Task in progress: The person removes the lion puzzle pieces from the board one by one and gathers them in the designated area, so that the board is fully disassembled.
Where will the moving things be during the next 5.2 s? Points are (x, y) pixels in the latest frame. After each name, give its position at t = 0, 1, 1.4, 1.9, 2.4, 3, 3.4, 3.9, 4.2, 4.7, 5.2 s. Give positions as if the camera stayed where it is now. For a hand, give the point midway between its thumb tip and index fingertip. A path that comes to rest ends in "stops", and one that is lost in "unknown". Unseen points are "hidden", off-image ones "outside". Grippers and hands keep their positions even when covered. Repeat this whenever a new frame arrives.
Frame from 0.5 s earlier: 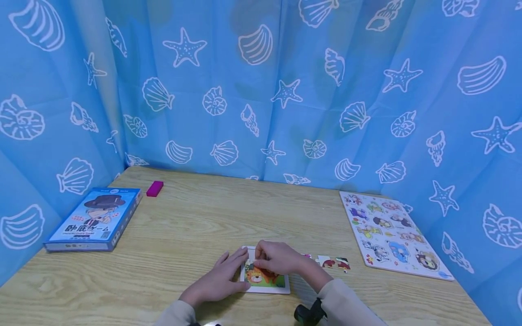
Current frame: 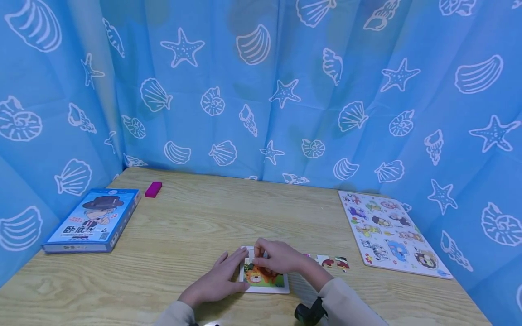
puzzle piece with green leaves and orange cub ear: (251, 266) (276, 262) (309, 279) stops
right hand: (259, 255) (283, 251) (311, 265) (312, 266) (314, 265) (292, 252) (271, 256) (269, 257) (269, 257) (270, 255) (277, 249)

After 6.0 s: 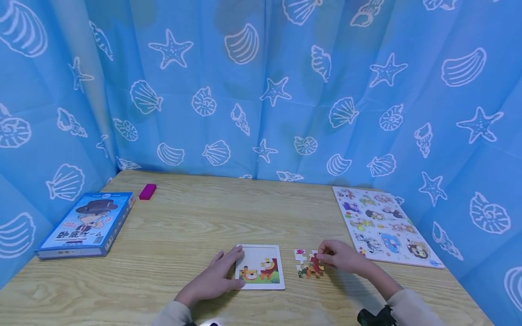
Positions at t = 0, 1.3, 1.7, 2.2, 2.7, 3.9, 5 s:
puzzle piece with dark red lion mane: (316, 265) (322, 273) stops
puzzle piece with lion face: (271, 264) (271, 264) (271, 264) (270, 264) (270, 264) (270, 264) (325, 264)
right hand: (318, 253) (322, 255) (302, 247) (277, 256) (276, 260) (273, 262) (324, 255)

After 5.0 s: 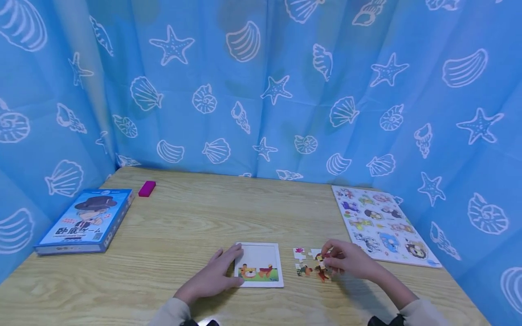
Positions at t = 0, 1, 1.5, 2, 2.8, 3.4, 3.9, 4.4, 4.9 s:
puzzle piece with lion face: (325, 263) (339, 271) stops
right hand: (323, 254) (340, 266) (331, 251) (291, 249) (255, 263) stops

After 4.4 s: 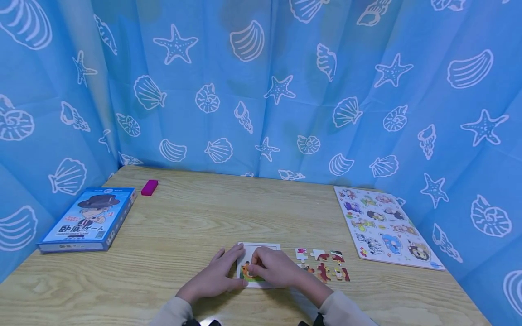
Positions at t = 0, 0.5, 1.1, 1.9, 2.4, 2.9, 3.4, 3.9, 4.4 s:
corner puzzle piece with orange cub body: (247, 272) (249, 270) (273, 270) (310, 292) stops
right hand: (256, 263) (257, 262) (281, 260) (316, 279) (310, 279) (304, 270) (277, 262) (268, 263) (268, 264)

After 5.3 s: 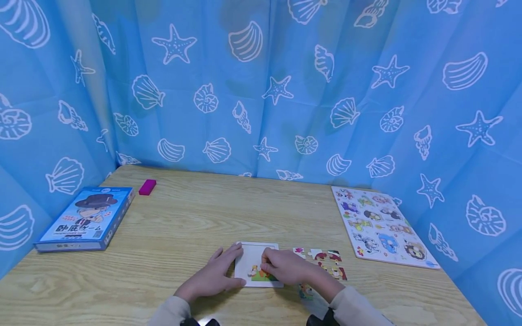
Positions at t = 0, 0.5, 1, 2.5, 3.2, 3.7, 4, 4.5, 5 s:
puzzle piece with cub cheek and grass: (259, 273) (261, 275) (296, 279) (325, 293) stops
corner puzzle piece with green bush: (272, 278) (272, 278) (272, 278) (272, 278) (272, 278) (271, 274) (272, 275) (273, 274) (329, 273)
right hand: (267, 262) (269, 261) (303, 265) (322, 273) (275, 261) (272, 261) (272, 261) (274, 259) (327, 258)

